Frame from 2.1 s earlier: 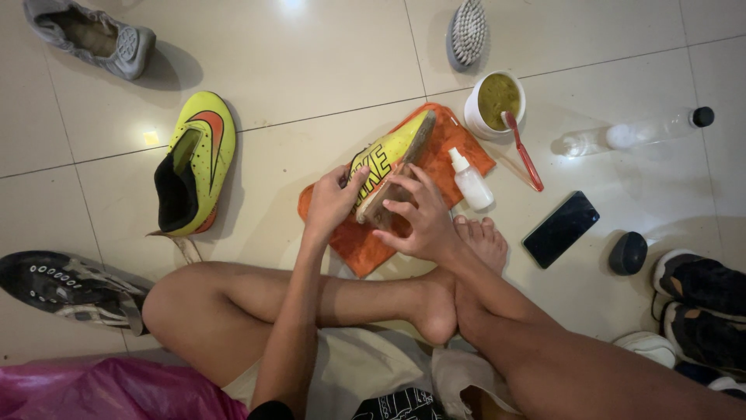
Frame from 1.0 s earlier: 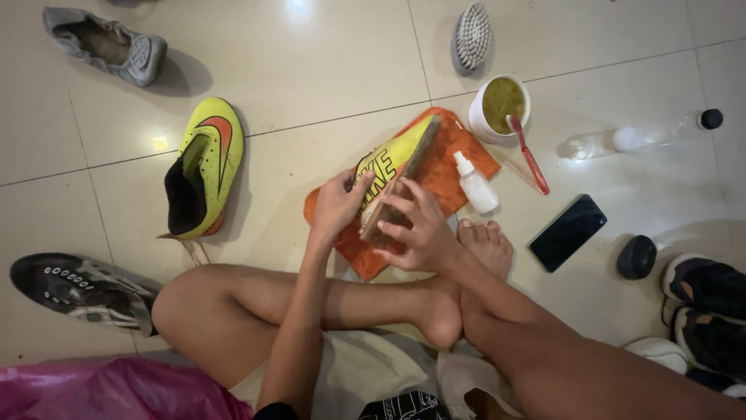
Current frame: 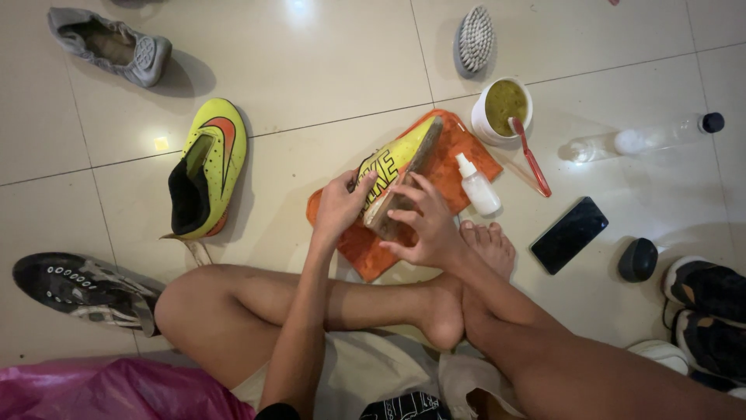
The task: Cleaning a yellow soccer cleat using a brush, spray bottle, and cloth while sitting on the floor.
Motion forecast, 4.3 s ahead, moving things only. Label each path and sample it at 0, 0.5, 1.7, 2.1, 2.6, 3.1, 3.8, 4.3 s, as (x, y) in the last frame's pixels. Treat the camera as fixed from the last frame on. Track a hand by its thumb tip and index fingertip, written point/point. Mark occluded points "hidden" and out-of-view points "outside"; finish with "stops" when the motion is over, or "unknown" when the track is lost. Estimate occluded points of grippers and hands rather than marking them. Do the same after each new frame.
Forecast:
left hand: (375, 176)/(365, 194) (376, 177)/(364, 194) (377, 176)/(366, 192) (376, 177)/(365, 194) (376, 176)/(366, 192) (376, 178)/(364, 194) (371, 185)/(362, 191) (445, 321)/(432, 319)
right hand: (376, 244)/(387, 212) (375, 251)/(383, 216) (378, 238)/(389, 199) (371, 244)/(380, 206) (377, 232)/(388, 198) (379, 223)/(394, 192) (378, 225)/(389, 199) (370, 228)/(383, 202)

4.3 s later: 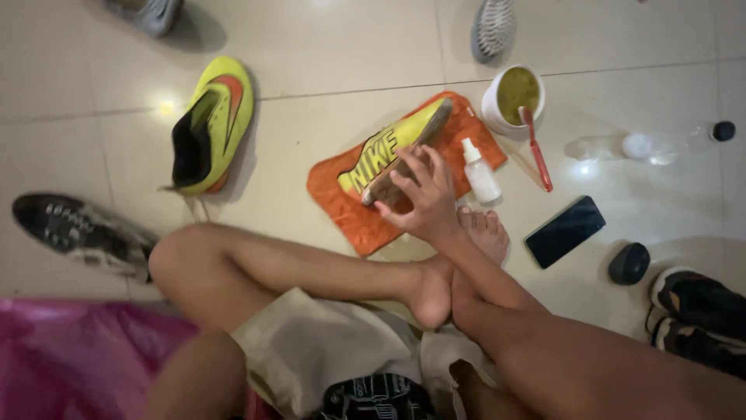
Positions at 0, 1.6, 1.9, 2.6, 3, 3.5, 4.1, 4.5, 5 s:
yellow Nike soccer cleat: (390, 149) (390, 149) (390, 149) (390, 149) (390, 149) (390, 149) (390, 149) (400, 142) (406, 140)
left hand: (440, 307)/(427, 304) (438, 331)/(434, 318) (435, 317)/(432, 311) (441, 320)/(434, 315) (445, 309)/(434, 308) (432, 315)/(428, 311) (435, 311)/(428, 309) (369, 145)/(361, 146) (378, 150)/(372, 164)

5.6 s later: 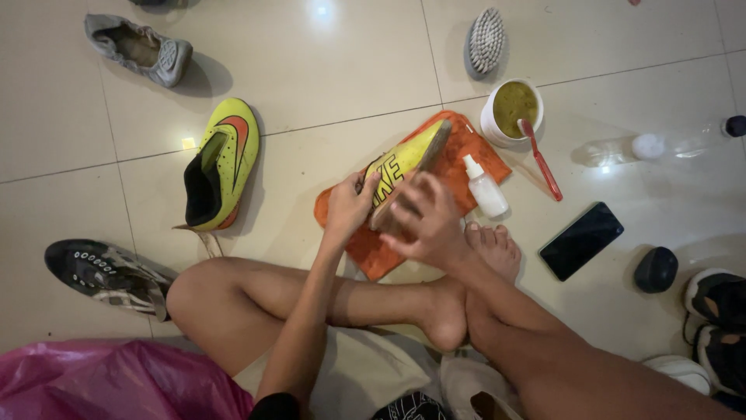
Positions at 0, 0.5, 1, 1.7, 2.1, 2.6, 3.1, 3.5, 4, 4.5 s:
wooden scrub brush: (399, 205) (396, 211) (394, 213) (391, 223) (392, 223) (395, 218) (395, 219) (403, 205) (396, 212) (432, 200)
left hand: (378, 178)/(372, 189) (379, 178)/(372, 190) (381, 179)/(373, 190) (382, 178)/(376, 190) (372, 176)/(372, 186) (364, 172)/(371, 181) (371, 178)/(370, 183) (384, 192)/(376, 196) (380, 192)/(376, 193) (397, 179)/(388, 167)
right hand: (380, 233)/(390, 206) (376, 238)/(383, 212) (376, 241)/(384, 215) (373, 251)/(377, 226) (372, 249)/(376, 227) (372, 248)/(377, 223) (372, 247)/(378, 224) (382, 234)/(390, 207) (375, 240)/(384, 214) (405, 238)/(425, 205)

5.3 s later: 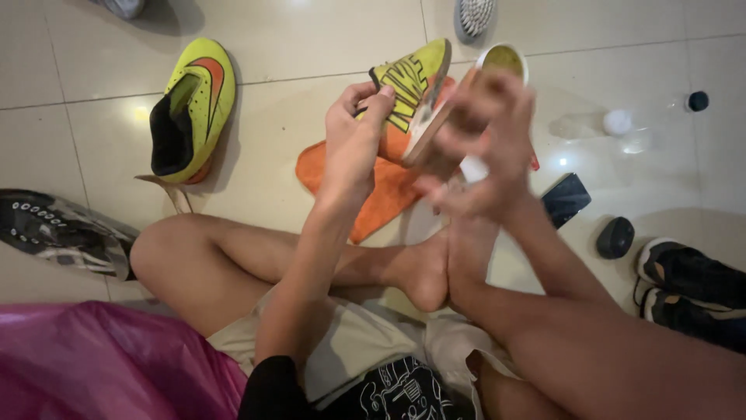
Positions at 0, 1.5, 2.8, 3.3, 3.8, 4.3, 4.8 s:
yellow Nike soccer cleat: (407, 92) (451, 87) (442, 76) (439, 80) stops
wooden scrub brush: (456, 125) (511, 96) (477, 117) (477, 114) (480, 111) (484, 106) (478, 118)
left hand: (384, 92)/(390, 90) (407, 124)/(412, 102) (393, 125)/(397, 99) (390, 127)/(395, 102) (392, 126)/(394, 106) (388, 128)/(392, 106) (385, 129)/(389, 105)
right hand: (418, 174)/(440, 139) (458, 146)/(488, 110) (440, 184)/(464, 135) (438, 178)/(462, 133) (442, 174)/(468, 132) (443, 168)/(471, 130) (437, 181)/(464, 140)

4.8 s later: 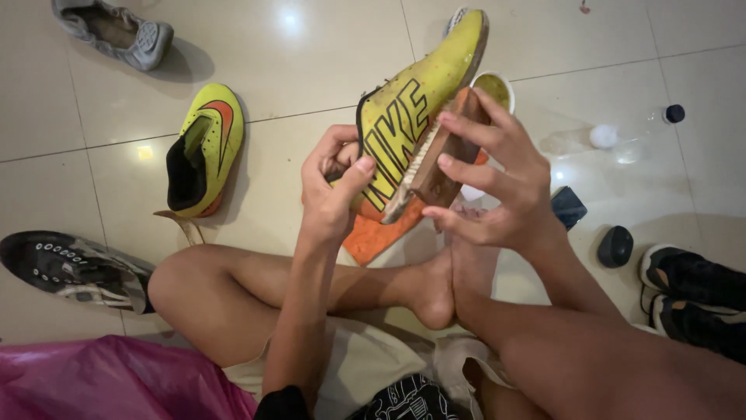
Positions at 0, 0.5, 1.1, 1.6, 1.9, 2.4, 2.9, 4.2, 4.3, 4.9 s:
yellow Nike soccer cleat: (410, 117) (414, 113) (422, 123) (424, 126) (421, 129) (424, 130) (436, 132) (440, 145) (437, 145) (438, 153)
wooden scrub brush: (450, 149) (476, 125) (516, 101) (520, 96) (506, 118) (511, 125) (507, 137) (509, 149) (511, 147) (536, 129)
left hand: (366, 163)/(369, 140) (366, 161)/(368, 140) (369, 169)/(374, 148) (368, 169)/(375, 148) (367, 172)/(372, 151) (370, 171)/(376, 151) (380, 173)/(387, 151) (385, 179)/(392, 160) (385, 179)/(391, 159) (380, 187)/(387, 167)
right hand: (417, 207)/(438, 170) (440, 175)/(462, 138) (457, 148)/(485, 127) (460, 149)/(485, 126) (452, 162)/(475, 141) (456, 177)/(481, 146) (455, 180)/(480, 159) (463, 190)/(486, 161) (463, 189)/(485, 162) (488, 177)/(514, 147)

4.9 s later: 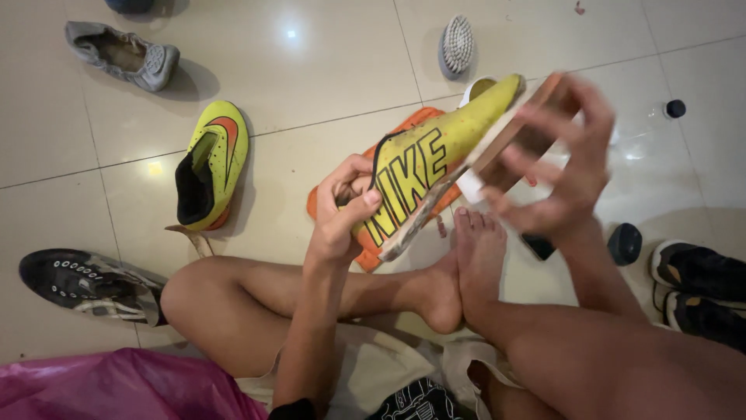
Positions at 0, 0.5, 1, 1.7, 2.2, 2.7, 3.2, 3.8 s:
yellow Nike soccer cleat: (430, 161) (428, 162) (422, 166) (425, 170) (369, 169) (357, 186) (355, 198) (359, 199)
wooden scrub brush: (525, 134) (521, 140) (521, 141) (550, 111) (458, 131) (461, 127) (410, 152) (406, 152)
left hand: (374, 197)/(381, 177) (370, 199)/(376, 179) (366, 202)/(373, 181) (362, 209)/(371, 188) (332, 199)/(338, 181) (330, 215)/(331, 199) (338, 204)/(336, 216) (348, 194)/(337, 203)
right hand: (480, 183)/(504, 153) (480, 191)/(506, 159) (489, 188)/(515, 157) (520, 157)/(547, 126) (442, 160)/(459, 135) (460, 142)/(465, 120) (405, 175)/(405, 149) (393, 179)/(397, 153)

